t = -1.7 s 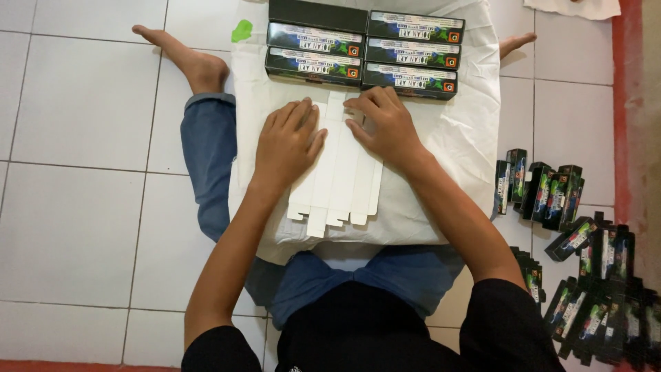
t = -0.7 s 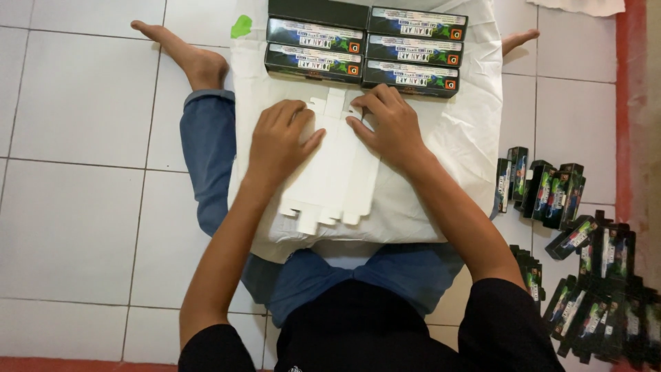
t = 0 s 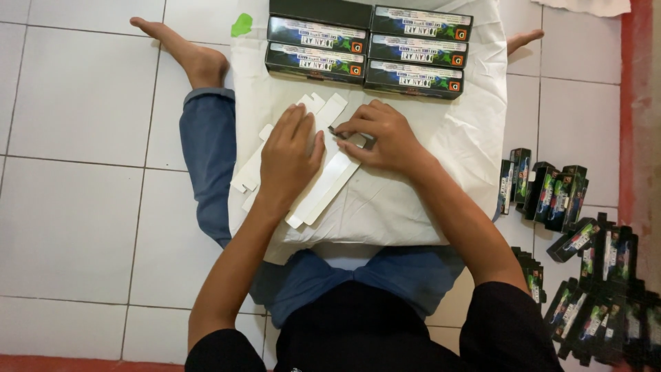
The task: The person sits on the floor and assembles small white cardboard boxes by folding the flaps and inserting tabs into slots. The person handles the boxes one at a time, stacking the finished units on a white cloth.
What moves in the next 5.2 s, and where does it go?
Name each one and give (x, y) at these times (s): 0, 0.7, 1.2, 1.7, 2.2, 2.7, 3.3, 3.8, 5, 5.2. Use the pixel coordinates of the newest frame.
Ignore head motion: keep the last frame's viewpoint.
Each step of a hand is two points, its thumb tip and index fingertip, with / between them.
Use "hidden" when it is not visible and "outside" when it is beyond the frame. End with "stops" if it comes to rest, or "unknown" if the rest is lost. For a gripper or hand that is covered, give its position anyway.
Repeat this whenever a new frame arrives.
left hand: (321, 132)/(313, 116) (331, 140)/(328, 129) (331, 138)/(324, 130) (330, 138)/(323, 129) (332, 135)/(324, 128) (330, 130)/(323, 125) stops
right hand: (336, 141)/(338, 131) (339, 140)/(335, 127) (341, 136)/(337, 130) (341, 139)/(344, 138) (349, 154)/(343, 138) (349, 150)/(341, 132) (343, 143)/(338, 127) (344, 142)/(342, 133) (345, 142)/(348, 140) (348, 140)/(350, 138)

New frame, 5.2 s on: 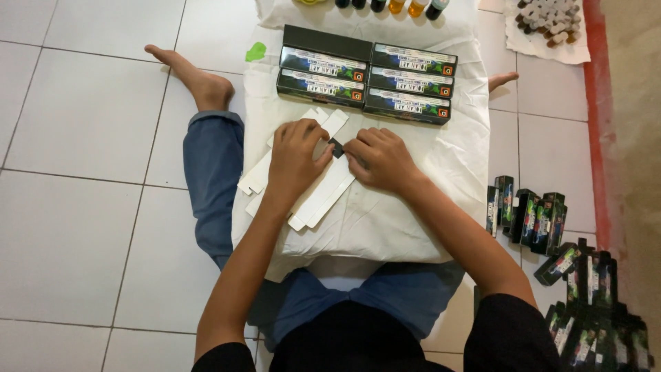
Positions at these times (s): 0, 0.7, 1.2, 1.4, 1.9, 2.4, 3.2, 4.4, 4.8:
left hand: (331, 145)/(326, 139) (330, 144)/(325, 137) (332, 144)/(327, 136) (333, 142)/(327, 136) (331, 142)/(326, 136) (331, 142)/(326, 137) (331, 144)/(326, 137) (320, 136)/(322, 122) (322, 137)/(307, 104)
right hand: (348, 154)/(349, 152) (345, 154)/(346, 149) (345, 152)/(343, 141) (345, 152)/(341, 142) (345, 151)/(345, 147) (348, 154)/(353, 156) (346, 150)/(337, 139) (345, 147)/(346, 141) (349, 148)/(346, 131)

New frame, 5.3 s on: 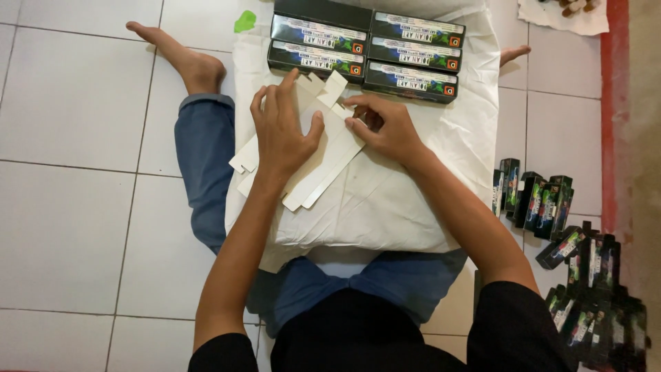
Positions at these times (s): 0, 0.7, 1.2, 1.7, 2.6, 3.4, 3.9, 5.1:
left hand: (318, 112)/(298, 73) (319, 114)/(304, 77) (325, 120)/(323, 108) stops
right hand: (349, 121)/(344, 103) (342, 134)/(338, 115) (340, 134)/(337, 123) (340, 134)/(338, 122) (343, 134)/(340, 128) (345, 135)/(345, 132) (343, 133)/(337, 122) (346, 135)/(348, 134)

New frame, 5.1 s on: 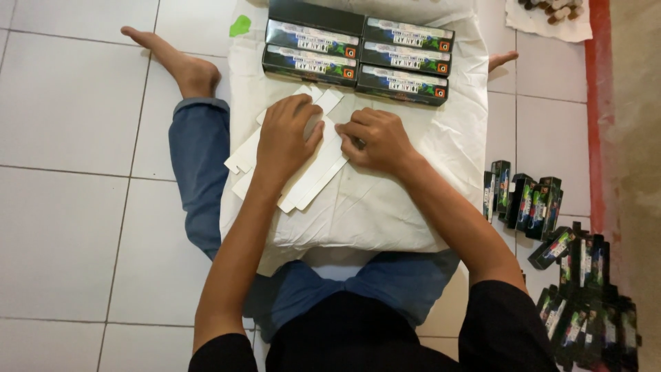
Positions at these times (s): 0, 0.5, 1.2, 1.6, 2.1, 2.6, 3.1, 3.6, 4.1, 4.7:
left hand: (321, 123)/(319, 113) (321, 124)/(319, 113) (321, 123)/(319, 113) (321, 124)/(319, 113) (320, 119)/(319, 114) (317, 114)/(318, 112) (321, 134)/(317, 112) (319, 131)/(312, 106) (323, 135)/(322, 118) (323, 138)/(330, 127)
right hand: (342, 135)/(344, 134) (339, 133)/(345, 134) (341, 136)/(338, 133) (340, 133)/(341, 124) (339, 137)/(332, 117) (349, 127)/(340, 111) (348, 123)/(343, 115) (345, 122)/(340, 116) (337, 128)/(338, 122) (339, 129)/(336, 119)

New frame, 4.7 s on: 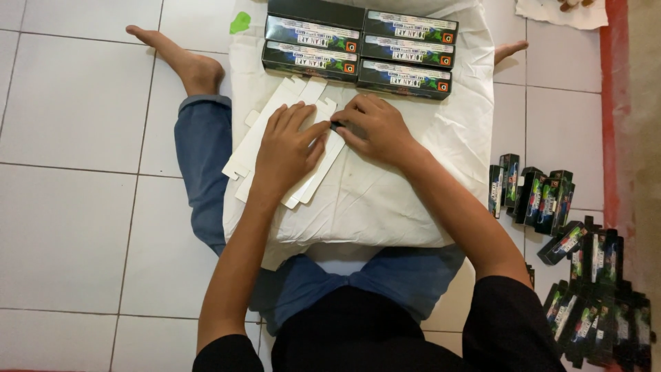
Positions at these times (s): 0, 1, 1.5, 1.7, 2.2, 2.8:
right hand: (338, 127)/(336, 118) (342, 130)/(343, 127) (343, 133)/(349, 132) (342, 129)/(343, 127) (340, 129)/(335, 120) (343, 128)/(341, 122)

